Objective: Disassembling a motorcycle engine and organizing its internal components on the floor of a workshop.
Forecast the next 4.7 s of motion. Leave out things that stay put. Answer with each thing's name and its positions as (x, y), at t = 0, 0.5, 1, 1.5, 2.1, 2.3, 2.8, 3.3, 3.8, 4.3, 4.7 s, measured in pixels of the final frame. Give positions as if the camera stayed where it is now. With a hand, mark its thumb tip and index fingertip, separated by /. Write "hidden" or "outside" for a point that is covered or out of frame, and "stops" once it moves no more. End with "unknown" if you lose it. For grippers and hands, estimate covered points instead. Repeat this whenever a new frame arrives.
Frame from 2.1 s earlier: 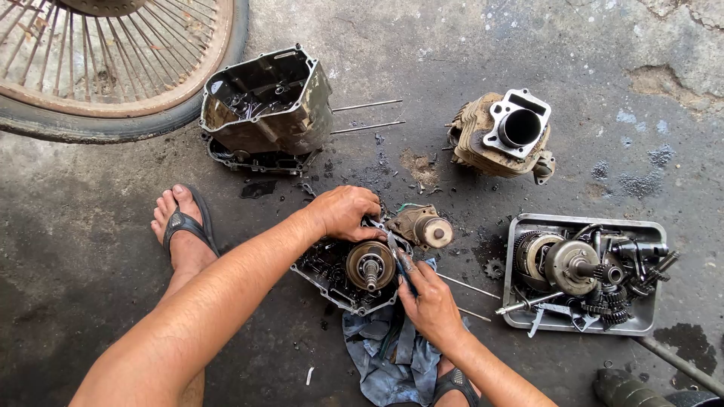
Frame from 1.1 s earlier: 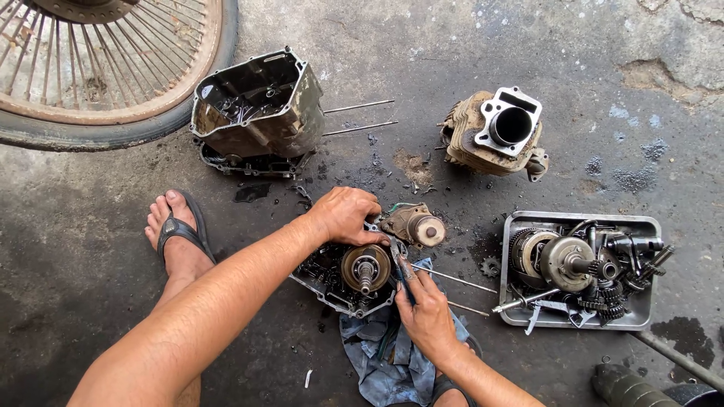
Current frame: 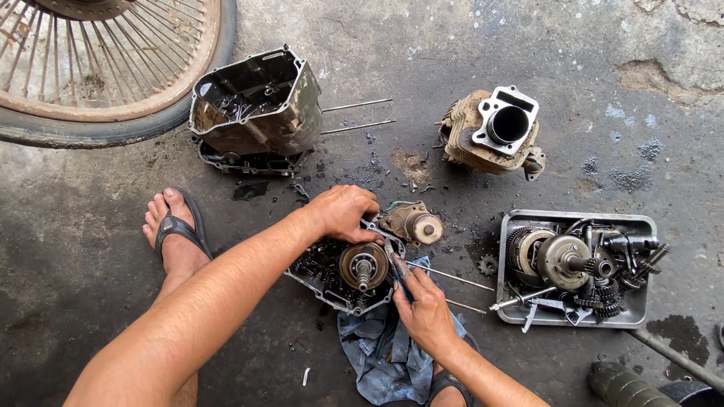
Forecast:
blue-handled utility knife: (402, 279) (402, 279) (406, 281) (433, 295) (441, 304) (441, 300) (440, 279) (439, 271) stops
left hand: (380, 244)/(366, 220) (381, 244)/(367, 219) (389, 244)/(365, 218) (395, 233)/(373, 214) (424, 277)/(426, 253) (423, 259)/(419, 244) (390, 255)/(401, 202) (387, 223)/(399, 200) (390, 223)/(400, 201) (404, 226)/(405, 206) (403, 221)/(404, 207)
right hand: (397, 287)/(395, 256) (396, 287)/(396, 259) (401, 287)/(403, 259) (417, 300)/(422, 268) (437, 292)/(422, 279) (441, 292)/(429, 280) (427, 282)/(423, 257) (436, 277)/(421, 256) (433, 275)/(419, 257) (429, 278)/(420, 259) (426, 277)/(420, 257)

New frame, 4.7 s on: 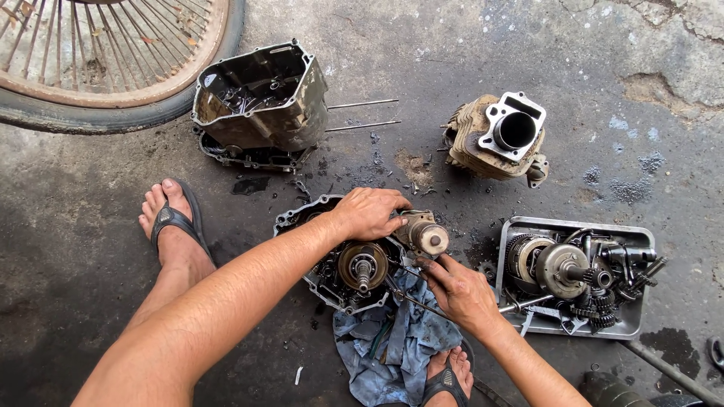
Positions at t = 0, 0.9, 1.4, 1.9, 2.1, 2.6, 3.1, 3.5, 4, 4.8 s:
blue-handled utility knife: (438, 275) (439, 272) (440, 273) (439, 273) (439, 274) (441, 276) (440, 278) (440, 276) (441, 277) (420, 281)
left hand: (405, 223)/(407, 208) (405, 226)/(408, 208) (405, 226)/(408, 209) (405, 226)/(408, 208) (406, 227)/(408, 209) (407, 228)/(410, 210) (406, 229)/(410, 210) (407, 228)/(410, 210) (397, 263)/(419, 200) (386, 253)/(418, 201)
right hand: (426, 280)/(420, 260) (425, 276)/(420, 255) (422, 276)/(419, 258) (425, 277)/(421, 257) (428, 277)/(424, 256) (427, 281)/(421, 259) (423, 282)/(421, 263) (424, 278)/(428, 269) (433, 277)/(438, 273) (416, 299)/(420, 274)

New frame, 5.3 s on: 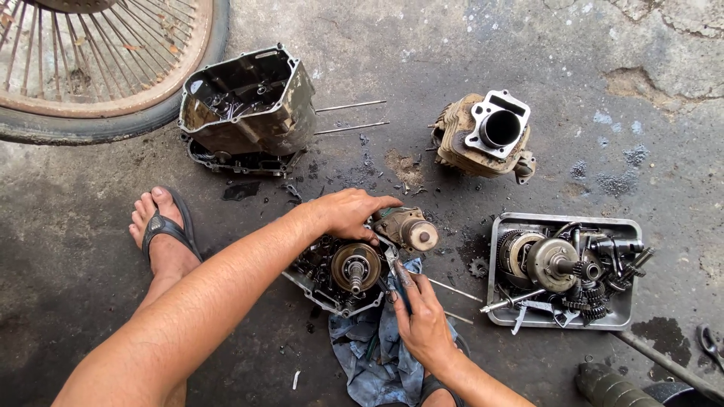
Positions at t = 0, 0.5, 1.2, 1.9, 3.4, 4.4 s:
blue-handled utility knife: (402, 283) (398, 282) (397, 267) (399, 271) (410, 271) (415, 257)
left hand: (376, 246)/(401, 201) (368, 240)/(375, 187) (369, 243)/(378, 186) (375, 244)/(382, 191) (382, 247)/(378, 190) (371, 244)/(372, 194)
right hand: (396, 296)/(399, 263) (393, 297)/(389, 255) (392, 278)/(392, 254) (392, 276)/(394, 255) (404, 273)/(408, 256) (401, 251)/(406, 244)

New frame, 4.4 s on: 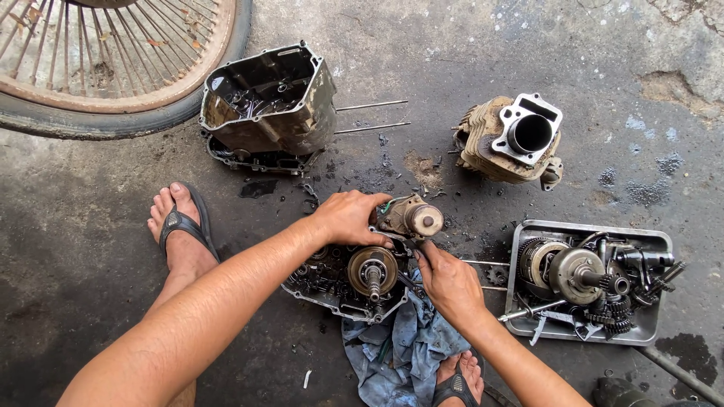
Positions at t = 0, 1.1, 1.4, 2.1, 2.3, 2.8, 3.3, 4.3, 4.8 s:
blue-handled utility knife: (432, 262) (424, 265) (426, 266) (426, 266) (425, 266) (426, 265) (424, 264) (451, 270) (441, 269)
left hand: (387, 247)/(389, 197) (399, 247)/(384, 206) (400, 248)/(385, 205) (401, 247)/(387, 204) (400, 248)/(385, 206) (399, 247)/(388, 204) (400, 246)/(388, 204) (373, 185)/(389, 151) (398, 262)/(424, 187)
right hand: (418, 256)/(422, 249) (413, 256)/(419, 255) (413, 255)/(417, 249) (412, 254)/(418, 251) (411, 255)/(417, 253) (412, 255)/(419, 254) (411, 255)/(419, 252) (437, 265)/(442, 262) (418, 266)/(421, 251)

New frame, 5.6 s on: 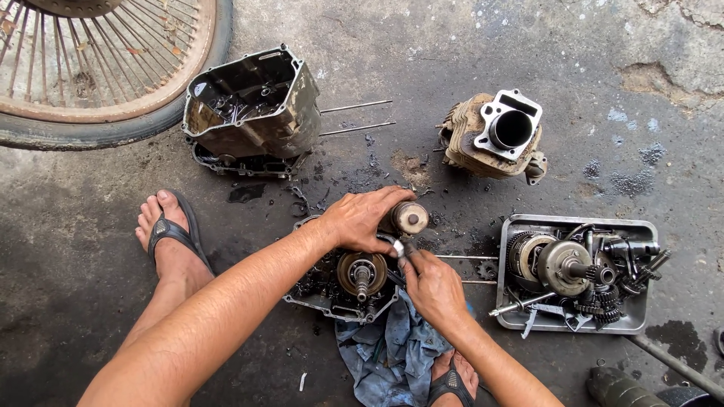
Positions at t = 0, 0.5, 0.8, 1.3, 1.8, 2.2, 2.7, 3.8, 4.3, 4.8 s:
blue-handled utility knife: (419, 268) (419, 269) (419, 269) (423, 266) (435, 267) (440, 256) (437, 255) (443, 253) stops
left hand: (392, 257)/(411, 192) (390, 257)/(412, 194) (390, 260)/(413, 196) (393, 255)/(411, 195) (384, 231)/(414, 192) (382, 220)/(415, 184) stops
right hand: (403, 261)/(408, 257) (402, 262)/(406, 253) (403, 267)/(405, 254) (409, 261)/(412, 255) (424, 262)/(431, 263) (411, 250)/(418, 248) (409, 250)/(417, 247) (413, 257)/(423, 251) stops

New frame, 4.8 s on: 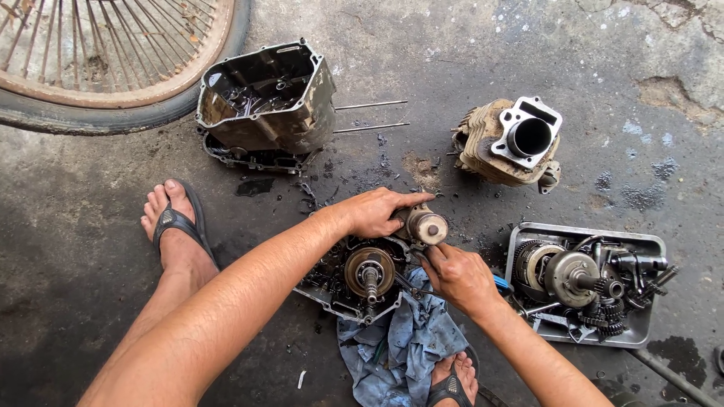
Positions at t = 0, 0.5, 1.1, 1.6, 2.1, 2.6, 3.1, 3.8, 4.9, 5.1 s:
blue-handled utility knife: (452, 263) (453, 268) (449, 269) (465, 278) (455, 302) (452, 321) (438, 287) (421, 272) (417, 276) (417, 277)
left hand: (396, 223)/(436, 193) (396, 224)/(437, 192) (395, 222)/(437, 192) (396, 223)/(436, 192) (412, 271)/(437, 178) (384, 209)/(401, 171) (393, 242)/(413, 176) (387, 251)/(411, 186) stops
right hand: (422, 262)/(431, 256) (420, 266)/(432, 263) (417, 268)/(429, 265) (420, 280)/(436, 276) (436, 270)/(438, 274) (428, 290)/(427, 272) (429, 293)/(426, 258) (415, 282)/(402, 250) (408, 283)/(404, 257) (408, 282)/(404, 259)

